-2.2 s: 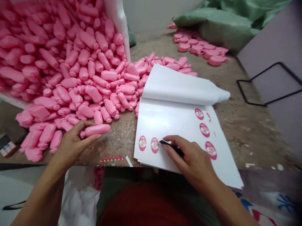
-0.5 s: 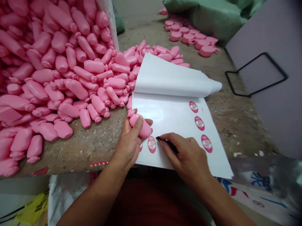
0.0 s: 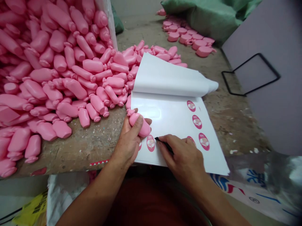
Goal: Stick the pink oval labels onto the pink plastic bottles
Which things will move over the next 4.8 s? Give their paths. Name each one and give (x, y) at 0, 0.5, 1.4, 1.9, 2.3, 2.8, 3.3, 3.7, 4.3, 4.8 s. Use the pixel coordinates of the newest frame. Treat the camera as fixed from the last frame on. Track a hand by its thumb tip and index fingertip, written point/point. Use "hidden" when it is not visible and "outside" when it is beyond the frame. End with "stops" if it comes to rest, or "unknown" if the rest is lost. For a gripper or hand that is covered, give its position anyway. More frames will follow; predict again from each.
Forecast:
black craft knife: (166, 144) (164, 142) (188, 144) (188, 145) (188, 145) (186, 144) (185, 143) (185, 143) (183, 142) (184, 146)
pink plastic bottle: (140, 124) (140, 124) (149, 133) (161, 148) (162, 149) (158, 146) (160, 147) (160, 147) (160, 145) (159, 148)
pink oval label: (151, 143) (151, 143) (170, 151) (167, 154) (167, 154) (164, 151) (165, 152) (165, 151) (165, 148) (163, 151)
left hand: (142, 114)/(136, 110) (142, 114)/(137, 110) (157, 126)/(150, 117) (149, 129)/(162, 129) (155, 133)/(163, 130) (147, 131)/(161, 128) (152, 132)/(162, 130) (159, 137)/(163, 129) (174, 153)/(164, 128) (168, 165)/(164, 131)
right hand: (163, 140)/(160, 144) (159, 138)/(157, 140) (169, 145)/(173, 146) (173, 145)/(180, 135) (173, 145)/(179, 135) (172, 145)/(179, 134) (171, 143)/(177, 133) (170, 142)/(177, 132) (169, 140)/(175, 130) (171, 143)/(173, 134)

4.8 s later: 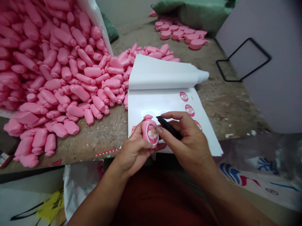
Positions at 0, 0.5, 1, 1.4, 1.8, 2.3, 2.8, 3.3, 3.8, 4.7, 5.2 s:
black craft knife: (168, 127) (165, 128) (165, 123) (170, 121) (167, 129) (165, 129) (166, 127) (164, 125) (164, 125) (161, 128) (162, 125)
pink plastic bottle: (150, 132) (149, 132) (148, 131) (147, 129) (145, 128) (148, 129) (148, 129) (147, 128) (147, 128) (144, 128) (145, 129)
left hand: (156, 143)/(154, 119) (146, 123)/(151, 117) (148, 121)/(152, 115) (145, 120)/(148, 114) (142, 120)/(145, 114) (147, 120)/(149, 114) (140, 119)/(149, 113) (141, 119)/(148, 114) (142, 119)/(149, 113) (150, 122)/(146, 118) (143, 123)/(147, 115)
right hand: (157, 126)/(160, 119) (153, 129)/(158, 118) (153, 127)/(160, 115) (158, 123)/(156, 118) (152, 131)/(155, 131) (150, 132)/(154, 135) (150, 133)/(154, 134) (149, 129)/(152, 131) (149, 127)/(151, 131) (145, 132)/(148, 133) (148, 128)/(154, 133)

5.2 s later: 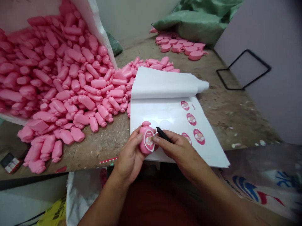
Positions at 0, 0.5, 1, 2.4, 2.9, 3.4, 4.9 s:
black craft knife: (163, 134) (164, 136) (163, 137) hidden (181, 127) (163, 141) (154, 139)
pink plastic bottle: (147, 138) (148, 138) (147, 136) (97, 182) hidden hidden hidden
pink plastic bottle: (77, 134) (77, 134) (77, 134) (77, 134) (85, 131) (94, 127) (135, 120)
pink oval label: (150, 141) (150, 140) (149, 137) (95, 187) hidden hidden hidden
left hand: (145, 132)/(149, 124) (151, 140)/(151, 125) (157, 147)/(150, 125) (101, 197)/(107, 172) (82, 130)/(76, 128) (103, 126)/(97, 122) (140, 118)/(137, 115)

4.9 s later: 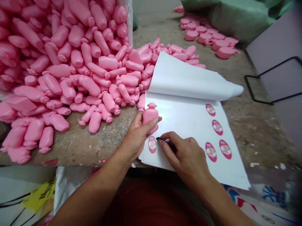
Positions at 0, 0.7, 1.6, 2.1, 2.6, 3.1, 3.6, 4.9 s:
black craft knife: (168, 144) (177, 177) (203, 154) (201, 154) (199, 152) (198, 151) (204, 152) (199, 149)
pink plastic bottle: (151, 119) (147, 117) (173, 152) (171, 151) (171, 150) (170, 149) stops
pink oval label: (152, 144) (150, 161) (181, 160) (179, 159) (178, 158) (178, 158) stops
left hand: (161, 118)/(154, 113) (151, 115)/(150, 112) (163, 131)/(180, 137) (159, 132)/(176, 134) (161, 134)/(175, 132) (167, 139)/(176, 138) (162, 137)/(174, 135) (164, 136)/(173, 133)
right hand: (161, 140)/(161, 140) (161, 172)/(152, 155) (188, 152)/(195, 139) (188, 152)/(193, 138) (186, 151)/(190, 137) (185, 150)/(189, 136) (187, 151)/(192, 136) (186, 151)/(187, 135)

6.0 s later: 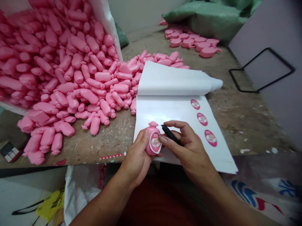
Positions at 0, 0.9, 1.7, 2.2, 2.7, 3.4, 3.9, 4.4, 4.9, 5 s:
black craft knife: (171, 135) (172, 134) (170, 138) (185, 138) (180, 133) (170, 137) (183, 139) (195, 142) (205, 144) (213, 140)
pink plastic bottle: (153, 139) (153, 139) (153, 138) (154, 142) (155, 143) (152, 146) (91, 181) hidden hidden hidden
pink plastic bottle: (95, 126) (95, 126) (95, 126) (95, 126) (95, 126) (95, 126) (95, 126) (92, 124) (156, 122) (170, 125)
pink oval label: (156, 143) (156, 142) (156, 139) (155, 145) (156, 147) (151, 149) hidden hidden hidden hidden
left hand: (147, 129)/(156, 127) (155, 133)/(159, 128) (166, 149)/(161, 130) (166, 145)/(160, 135) (173, 158)/(163, 136) (146, 132)/(159, 138) (98, 179)/(104, 162) (100, 125)/(98, 122) (174, 120)/(162, 115) (187, 120)/(177, 116)
right hand: (159, 136)/(164, 125) (159, 135)/(165, 125) (163, 136)/(158, 125) (165, 139)/(172, 139) (162, 134)/(163, 137) (153, 140)/(156, 139) unknown

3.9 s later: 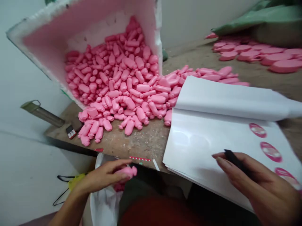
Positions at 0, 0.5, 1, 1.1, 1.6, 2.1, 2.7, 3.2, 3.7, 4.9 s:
black craft knife: (237, 166) (256, 175) (275, 184) (292, 184) outside (292, 190) (295, 190) outside (267, 173) (256, 167)
pink plastic bottle: (129, 127) (128, 125) (198, 138) (218, 145) (233, 155) (227, 149) (218, 145) (226, 149) (217, 164) (212, 163)
pink oval label: (261, 176) (261, 176) (261, 176) (261, 176) (261, 176) (261, 176) (261, 176) outside (238, 171) (232, 168)
left hand: (132, 172)/(136, 161) (136, 127)/(135, 124) (226, 140)/(207, 132) (247, 145)/(229, 138) (262, 155)/(244, 149) (250, 148)/(237, 140) (229, 139)/(228, 137) (245, 143)/(240, 140) (206, 140)/(231, 149) (206, 143)/(223, 147)

